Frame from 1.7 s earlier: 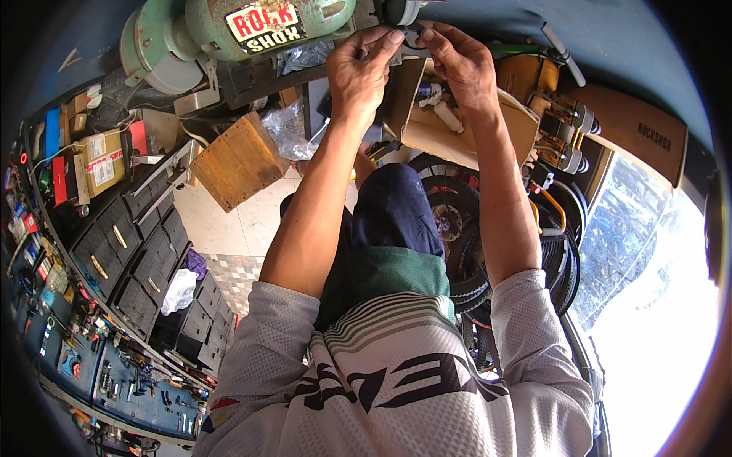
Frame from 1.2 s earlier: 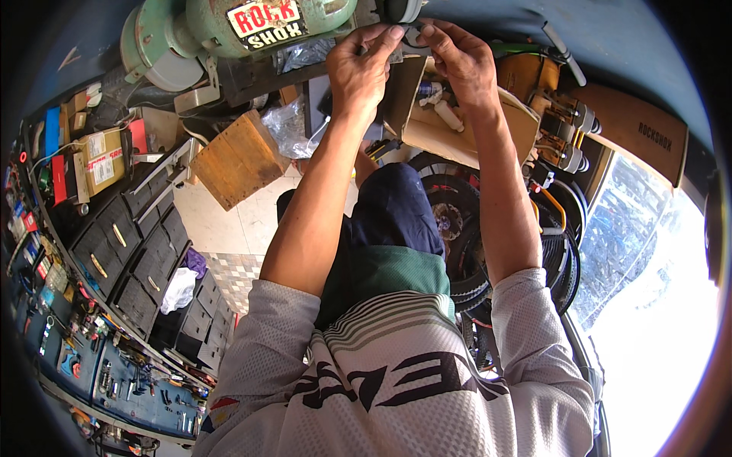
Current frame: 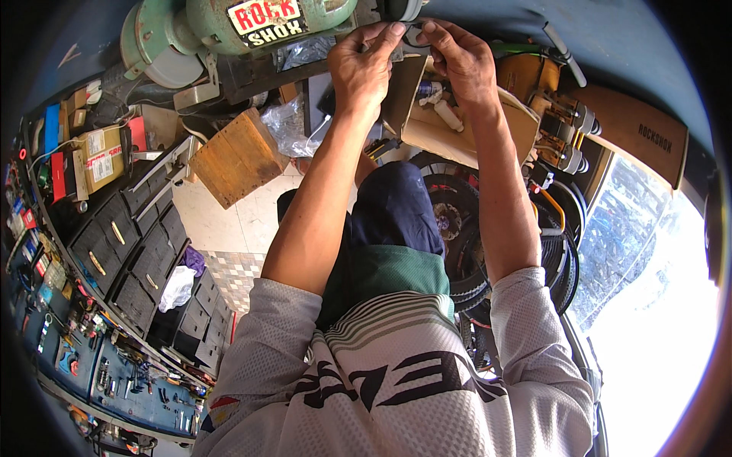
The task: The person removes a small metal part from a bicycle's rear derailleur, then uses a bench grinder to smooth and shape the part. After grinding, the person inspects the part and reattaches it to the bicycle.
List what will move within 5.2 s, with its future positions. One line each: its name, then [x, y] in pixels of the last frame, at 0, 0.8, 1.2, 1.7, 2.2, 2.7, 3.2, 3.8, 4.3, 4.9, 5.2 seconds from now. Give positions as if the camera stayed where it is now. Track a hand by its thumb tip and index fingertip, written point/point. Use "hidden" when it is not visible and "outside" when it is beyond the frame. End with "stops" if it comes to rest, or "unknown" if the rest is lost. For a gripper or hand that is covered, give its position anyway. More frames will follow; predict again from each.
small dark metal brake pad: [413, 30] [413, 29] [413, 30] [413, 35] [409, 73] [420, 61] [409, 31] stops
small dark metal brake pad: [365, 47] [365, 47] [366, 46] [365, 48] [347, 97] [360, 86] [363, 59] [365, 56] [364, 54] stops
left hand: [402, 28]/[395, 31] [402, 27]/[396, 31] [401, 26]/[395, 33] [403, 32]/[396, 34] [395, 91]/[386, 59] [406, 76]/[399, 55] [402, 42]/[401, 42] [403, 38]/[402, 38] [403, 36]/[402, 38] [404, 31]/[403, 37] [404, 30]/[403, 37]
right hand: [430, 28]/[419, 33] [430, 29]/[419, 37] [430, 31]/[418, 32] [430, 34]/[420, 36] [426, 94]/[420, 60] [432, 83]/[431, 55] [423, 45]/[425, 25] [423, 42]/[425, 22] [422, 40]/[425, 22] [424, 26]/[422, 22] [425, 23]/[423, 24]

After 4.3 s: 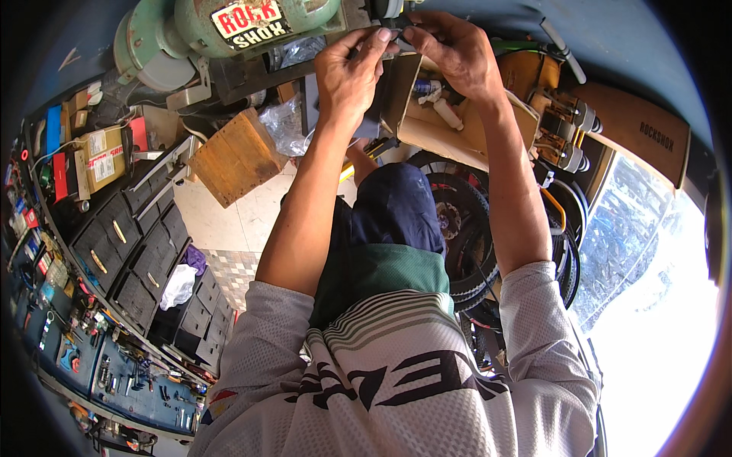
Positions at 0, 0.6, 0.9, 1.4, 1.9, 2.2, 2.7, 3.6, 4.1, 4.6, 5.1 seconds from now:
small dark metal brake pad: [396, 26] [396, 24] [397, 24] [395, 24] [395, 26] [397, 26] [399, 32] [400, 79] [407, 78] [405, 68] [397, 27]
small dark metal brake pad: [352, 53] [353, 49] [353, 48] [351, 47] [352, 47] [352, 46] [356, 49] [349, 102] [349, 102] [343, 92] [352, 58]
left hand: [391, 33]/[391, 35] [391, 28]/[391, 34] [391, 27]/[392, 34] [389, 26]/[388, 33] [388, 24]/[390, 34] [388, 25]/[390, 34] [393, 34]/[392, 37] [390, 101]/[391, 65] [399, 102]/[399, 65] [395, 83]/[392, 63] [393, 42]/[394, 44]
right hand: [409, 37]/[415, 19] [410, 22]/[412, 19] [412, 19]/[412, 20] [409, 16]/[409, 20] [412, 17]/[410, 19] [410, 16]/[411, 19] [414, 31]/[417, 25] [417, 102]/[414, 61] [421, 101]/[414, 59] [420, 91]/[409, 52] [410, 44]/[414, 21]

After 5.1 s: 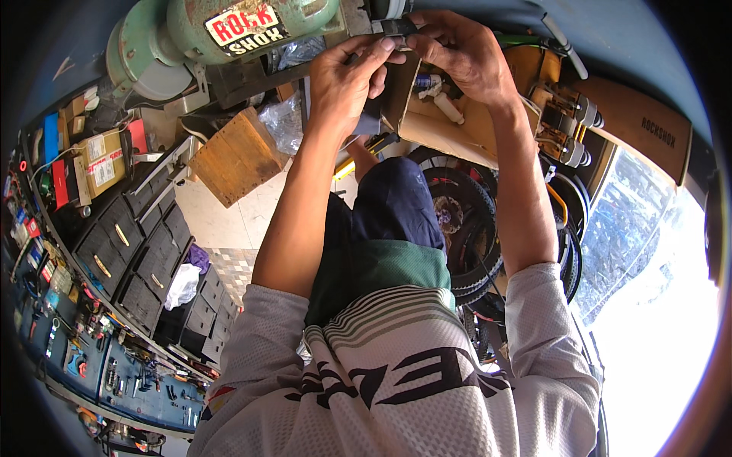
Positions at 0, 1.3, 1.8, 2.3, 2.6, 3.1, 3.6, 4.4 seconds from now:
left hand: [393, 43]/[394, 44] [393, 34]/[393, 35] stops
right hand: [411, 46]/[414, 20] [409, 22]/[407, 19] [409, 21]/[403, 21] [407, 20]/[407, 21] [408, 21]/[406, 17] [408, 23]/[406, 18] [410, 19]/[407, 20] [412, 18]/[407, 21]

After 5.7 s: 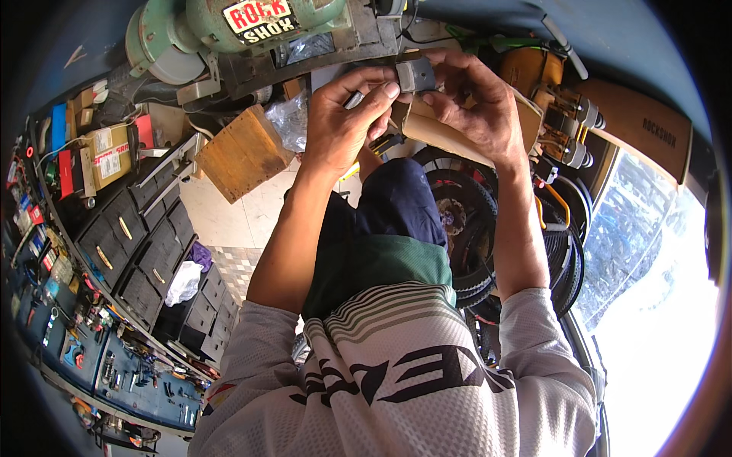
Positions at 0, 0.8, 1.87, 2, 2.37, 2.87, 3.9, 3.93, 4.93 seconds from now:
small dark metal brake pad: [415, 75] [402, 25] [400, 28] [400, 27] [400, 26] [400, 25] [403, 28] [404, 28] [444, 39]
left hand: [393, 87]/[398, 78] [389, 34]/[393, 39] [386, 27]/[392, 29] [386, 27]/[391, 30] [385, 26]/[391, 28] [386, 25]/[393, 26] [387, 30]/[395, 27] [387, 30]/[395, 27] [357, 47]/[360, 50]
right hand: [427, 101]/[429, 57] [421, 36]/[423, 20] [417, 25]/[415, 13] [414, 25]/[412, 12] [413, 24]/[414, 16] [416, 18]/[414, 18] [414, 31]/[415, 21] [415, 32]/[415, 23] [450, 50]/[449, 36]

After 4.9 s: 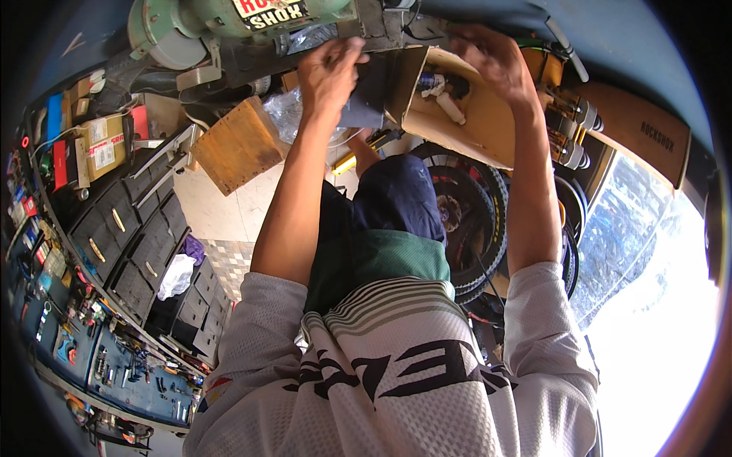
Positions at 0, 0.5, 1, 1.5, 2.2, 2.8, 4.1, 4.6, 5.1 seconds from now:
small dark metal brake pad: [448, 34] [479, 115] [474, 139] [383, 174] [155, 336] [143, 344] [181, 287] [163, 317] [155, 331]
small dark metal brake pad: hidden hidden hidden hidden [140, 333] [136, 342] [189, 281] hidden hidden
left hand: [360, 39]/[363, 42] [303, 21]/[317, 35] [319, 15]/[324, 35] [300, 158]/[299, 164] [138, 333]/[139, 315] [143, 344]/[136, 335] [196, 282]/[188, 268] [216, 301]/[216, 289] [153, 334]/[155, 328]
right hand: [454, 45]/[453, 31] [476, 113]/[475, 102] [467, 143]/[466, 130] [380, 187]/[383, 164] [178, 341]/[142, 347] [168, 348]/[134, 353] [192, 295]/[171, 279] [191, 302]/[193, 298] [160, 333]/[155, 328]

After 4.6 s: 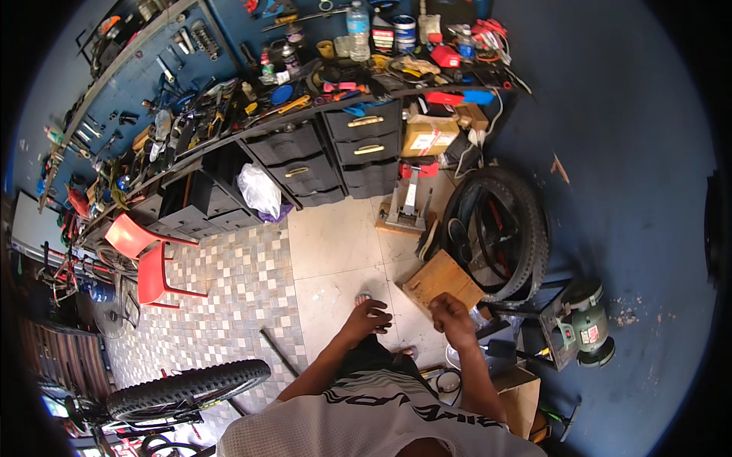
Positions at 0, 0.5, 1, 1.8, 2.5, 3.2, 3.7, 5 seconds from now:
small dark metal brake pad: [405, 261] [315, 202] [269, 164] [266, 129] [232, 193] [228, 258] [231, 277] [220, 284]
left hand: [390, 315]/[387, 309] [311, 196]/[313, 200] [258, 163]/[271, 167] [259, 130]/[264, 128] [225, 201]/[224, 196] [225, 272]/[225, 263] [224, 292]/[225, 280] [224, 286]/[218, 287]
right hand: [433, 305]/[433, 307] [315, 212]/[321, 204] [276, 162]/[273, 155] [329, 117]/[332, 106] [330, 99]/[330, 97] [227, 239]/[210, 249] [232, 263]/[220, 280] [221, 275]/[221, 275]

